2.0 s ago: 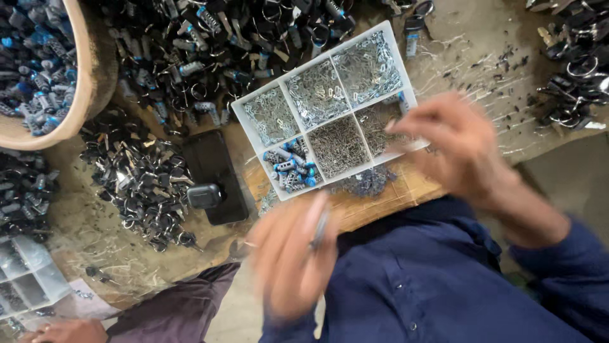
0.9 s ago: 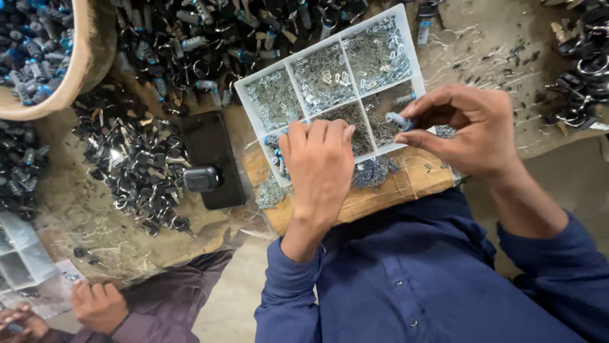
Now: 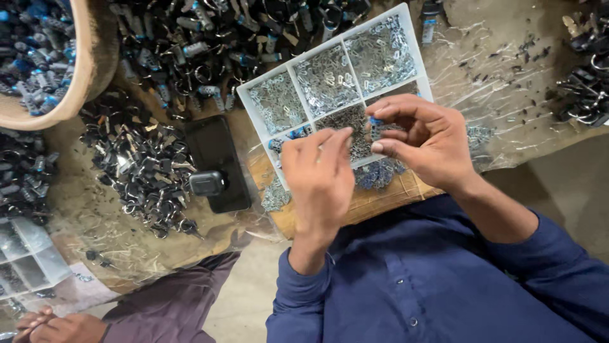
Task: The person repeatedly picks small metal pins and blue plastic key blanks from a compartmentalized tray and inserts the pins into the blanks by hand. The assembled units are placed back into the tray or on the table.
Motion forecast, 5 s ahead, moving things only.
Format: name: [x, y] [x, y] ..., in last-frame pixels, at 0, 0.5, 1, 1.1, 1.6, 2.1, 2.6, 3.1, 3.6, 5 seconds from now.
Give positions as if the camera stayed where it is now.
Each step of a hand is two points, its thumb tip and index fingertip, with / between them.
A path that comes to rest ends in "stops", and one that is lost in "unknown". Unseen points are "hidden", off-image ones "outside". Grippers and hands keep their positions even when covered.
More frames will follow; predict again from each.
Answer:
grey lock cylinder with blue cap: [375, 129] [368, 130] [367, 135] [366, 137] [369, 128] [366, 137] [371, 127] [368, 127] [367, 132] [366, 133]
right hand: [379, 145]/[379, 116] [374, 144]/[373, 118] [371, 144]/[372, 125] [370, 147]/[372, 127] [372, 141]/[373, 115] [369, 146]/[370, 129] [374, 141]/[372, 113] [373, 142]/[373, 118] stops

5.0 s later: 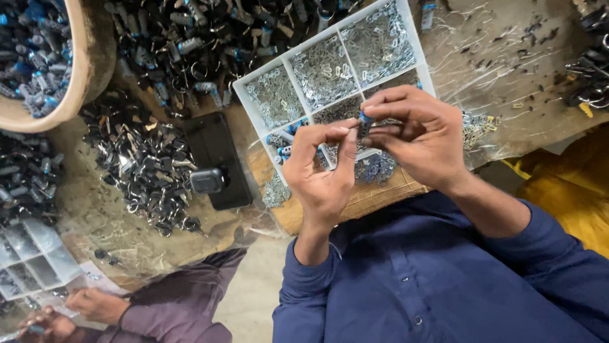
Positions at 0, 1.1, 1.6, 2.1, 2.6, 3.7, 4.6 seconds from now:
grey lock cylinder with blue cap: [364, 125] [364, 132] [365, 142] [369, 123] [365, 129] [365, 132] [363, 126]
left hand: [351, 133]/[342, 131] [354, 145]/[340, 147] [357, 156]/[347, 151] [352, 137]/[346, 128] [357, 138]/[346, 131] [359, 130]/[351, 132] [354, 135]/[343, 133]
right hand: [370, 134]/[370, 113] [368, 141]/[368, 118] [372, 148]/[367, 127] [374, 134]/[372, 111] [372, 136]/[369, 118] [369, 139]/[369, 121] [366, 135]/[367, 117]

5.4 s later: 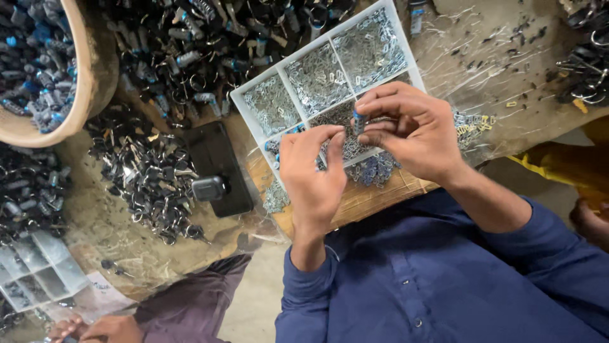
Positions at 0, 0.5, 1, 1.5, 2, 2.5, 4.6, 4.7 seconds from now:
grey lock cylinder with blue cap: [358, 123] [357, 133] [361, 119] [360, 129] [364, 115] [362, 122] [488, 200] [491, 196]
right hand: [366, 131]/[363, 111] [363, 139]/[359, 124] [369, 130]/[366, 109] [364, 138]/[368, 121] [368, 130]/[368, 103] [369, 129]/[370, 112] [490, 211]/[500, 192] [490, 210]/[500, 189]

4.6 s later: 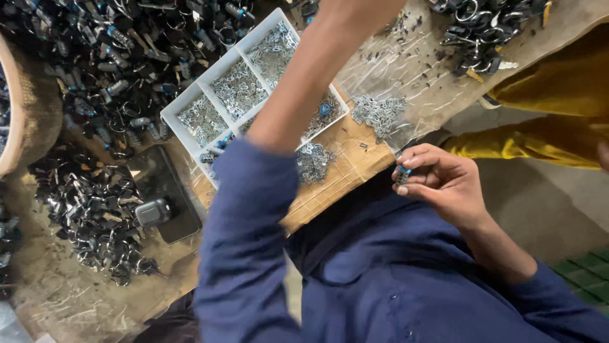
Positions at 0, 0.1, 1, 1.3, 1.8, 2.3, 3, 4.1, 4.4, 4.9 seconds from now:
grey lock cylinder with blue cap: [402, 176] [404, 173] [410, 123] [409, 129] [462, 136] [404, 121] [360, 213] [362, 211] [358, 223] [362, 224]
pair of black-headed keys on a ring: hidden hidden [394, 145] [387, 138] [410, 131] [387, 142] [395, 136] stops
right hand: [407, 187]/[409, 167] [407, 186]/[409, 164] [408, 137]/[422, 113] [404, 142]/[415, 117] [455, 148]/[474, 125] [401, 136]/[412, 111] [366, 224]/[360, 203] [368, 222]/[360, 201] [364, 232]/[354, 214] [372, 240]/[360, 217]

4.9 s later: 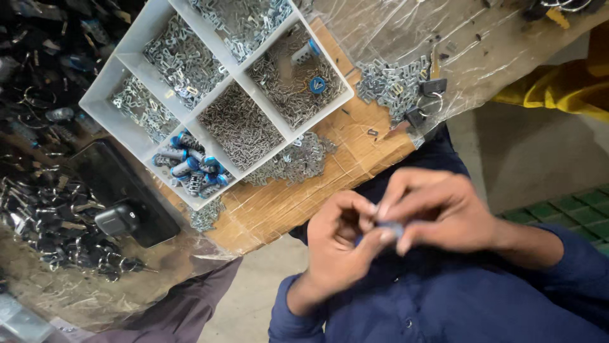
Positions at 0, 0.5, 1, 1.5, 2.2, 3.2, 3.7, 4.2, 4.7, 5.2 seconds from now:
grey lock cylinder with blue cap: [390, 231] [399, 190] [385, 201] [348, 233] [383, 206] [312, 249] [330, 234] [346, 231] [341, 218] [343, 219]
left hand: [391, 226]/[375, 207] [348, 195]/[347, 188] [369, 207]/[367, 207] [342, 250]/[344, 239] [320, 215]/[324, 201] [303, 261]/[294, 261] [253, 225]/[225, 212] [283, 233]/[251, 216] [269, 243]/[264, 239] [328, 233]/[319, 234]
right hand: [401, 245]/[387, 220] [404, 201]/[399, 175] [392, 213]/[384, 188] [359, 243]/[342, 224] [388, 220]/[379, 194] [326, 258]/[305, 241] [344, 245]/[322, 225] [357, 242]/[339, 220] [351, 226]/[336, 204] [353, 230]/[337, 206]

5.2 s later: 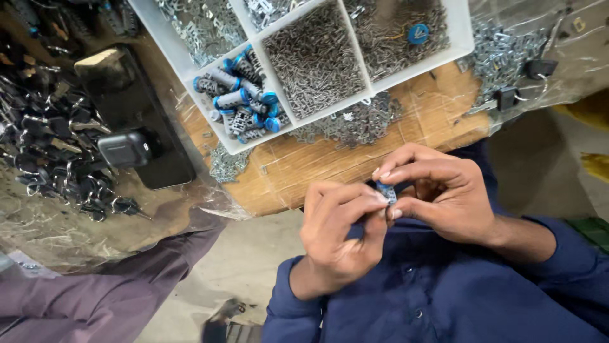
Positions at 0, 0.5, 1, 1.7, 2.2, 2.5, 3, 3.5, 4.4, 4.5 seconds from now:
grey lock cylinder with blue cap: [386, 192] [368, 213] [388, 205] [410, 195] [494, 182] [482, 178] [441, 180] [457, 215] [382, 235] [363, 301]
pair of black-headed keys on a ring: [525, 83] [525, 83] [525, 83] [525, 83] [525, 83] [525, 83] [525, 83] [525, 83] [348, 242] [354, 325]
left hand: [377, 203]/[374, 201] [348, 232]/[361, 220] [311, 185]/[298, 173] [395, 211]/[410, 200] [469, 127]/[473, 76] [430, 157]/[419, 115] [405, 206]/[419, 199] [454, 218]/[444, 187] [372, 252]/[372, 241] [357, 327]/[352, 315]
right hand: [393, 207]/[385, 177] [375, 218]/[362, 201] [399, 220]/[388, 195] [416, 213]/[411, 185] [490, 198]/[501, 169] [477, 192]/[485, 166] [441, 199]/[445, 167] [462, 239]/[449, 205] [391, 242]/[380, 231] [396, 255]/[387, 223]

